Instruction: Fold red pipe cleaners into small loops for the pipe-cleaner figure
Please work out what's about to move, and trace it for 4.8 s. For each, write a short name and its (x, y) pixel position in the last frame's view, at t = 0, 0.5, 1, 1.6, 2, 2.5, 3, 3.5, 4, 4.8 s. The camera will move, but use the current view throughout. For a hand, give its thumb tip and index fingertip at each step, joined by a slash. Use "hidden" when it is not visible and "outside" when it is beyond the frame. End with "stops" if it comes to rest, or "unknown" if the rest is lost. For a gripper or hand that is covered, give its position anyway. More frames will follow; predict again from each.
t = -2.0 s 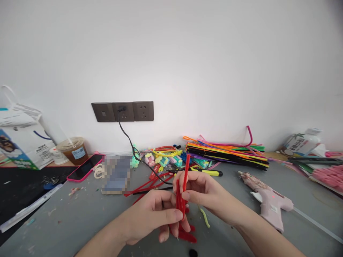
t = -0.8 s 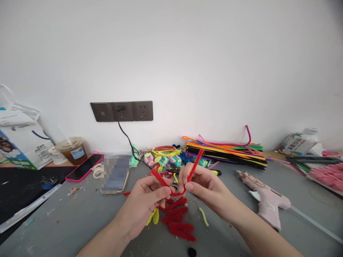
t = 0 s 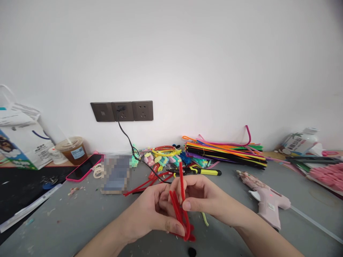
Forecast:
folded red pipe cleaner: (182, 211) (182, 191) (176, 185) (175, 184) (174, 185) (175, 187) (173, 191) (174, 189) (178, 194) (179, 192)
left hand: (194, 236)/(184, 201) (185, 206)/(174, 202) (185, 201)/(180, 209) (182, 196)/(178, 210) (177, 188)/(180, 202) (180, 193)/(182, 206) (182, 198)/(172, 209) (181, 196)/(172, 207) (184, 201)/(183, 217) (175, 186)/(173, 193)
right hand: (182, 207)/(179, 204) (177, 189)/(181, 189) (169, 186)/(178, 188) (172, 178)/(177, 178) (173, 187)/(177, 187) (173, 184)/(179, 188) (173, 179)/(173, 184) (172, 187)/(176, 189) (176, 195)/(176, 191) (181, 188)/(180, 196)

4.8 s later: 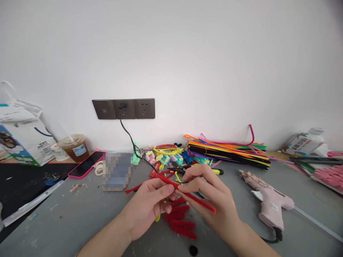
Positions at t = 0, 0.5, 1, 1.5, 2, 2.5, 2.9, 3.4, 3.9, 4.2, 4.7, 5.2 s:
folded red pipe cleaner: (181, 191) (174, 190) (170, 189) (175, 194) (179, 203) (178, 184) (172, 186) (172, 181) (173, 188) (173, 187) (175, 185) (179, 190)
left hand: (177, 184)/(175, 191) (174, 181)/(174, 185) (171, 178)/(171, 184) (185, 198)/(182, 206) (191, 221)/(186, 225) (178, 194)/(179, 202) (174, 191)/(170, 201) (168, 182)/(170, 191) (168, 188)/(171, 193) (168, 185)/(170, 188) (167, 183)/(170, 184) (151, 166)/(154, 168)
right hand: (183, 186)/(182, 195) (182, 184)/(176, 193) (179, 188)/(175, 198) (178, 197)/(181, 202) (175, 205)/(177, 202) (173, 183)/(179, 175) (174, 180)/(176, 184) (176, 175)/(178, 186) (179, 184)/(180, 189) (178, 185)/(182, 187) (181, 183)/(183, 186) (188, 188)/(188, 190)

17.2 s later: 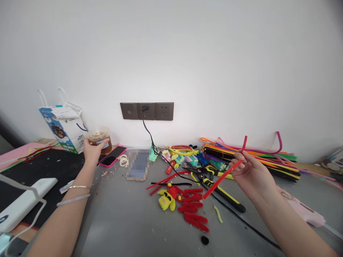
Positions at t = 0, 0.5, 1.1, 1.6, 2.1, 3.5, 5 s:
folded red pipe cleaner: (193, 191) (193, 191) (193, 191) (193, 191) (193, 191) (193, 191) (195, 174)
long red pipe cleaner: (230, 170) (229, 171) (221, 171) (224, 163) (239, 158) (224, 160) (201, 158)
right hand: (238, 150)/(246, 155) (237, 153)/(244, 157) (233, 153)/(235, 155) (233, 151)/(230, 154) (211, 159)/(209, 169) (210, 157)/(207, 168) (192, 173)/(194, 175)

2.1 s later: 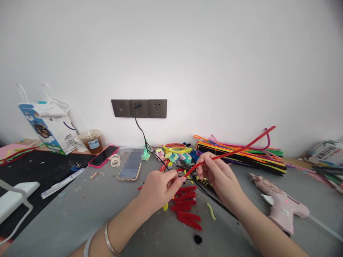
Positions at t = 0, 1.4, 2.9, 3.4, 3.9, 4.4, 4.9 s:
folded red pipe cleaner: (188, 188) (188, 188) (188, 171) (183, 171) stops
long red pipe cleaner: (230, 153) (215, 156) (193, 155) (195, 151) (234, 163) (242, 172) (254, 173)
left hand: (182, 177)/(171, 189) (177, 186)/(180, 189) (179, 172)/(180, 176) (180, 173)/(181, 172) (173, 169)/(175, 171) (172, 170)/(175, 170) (175, 169)/(177, 170)
right hand: (203, 155)/(201, 165) (202, 153)/(199, 164) (184, 170)/(186, 172) (187, 166)/(194, 174) (214, 149)/(203, 169) (199, 158)/(201, 162) (192, 163)/(196, 169)

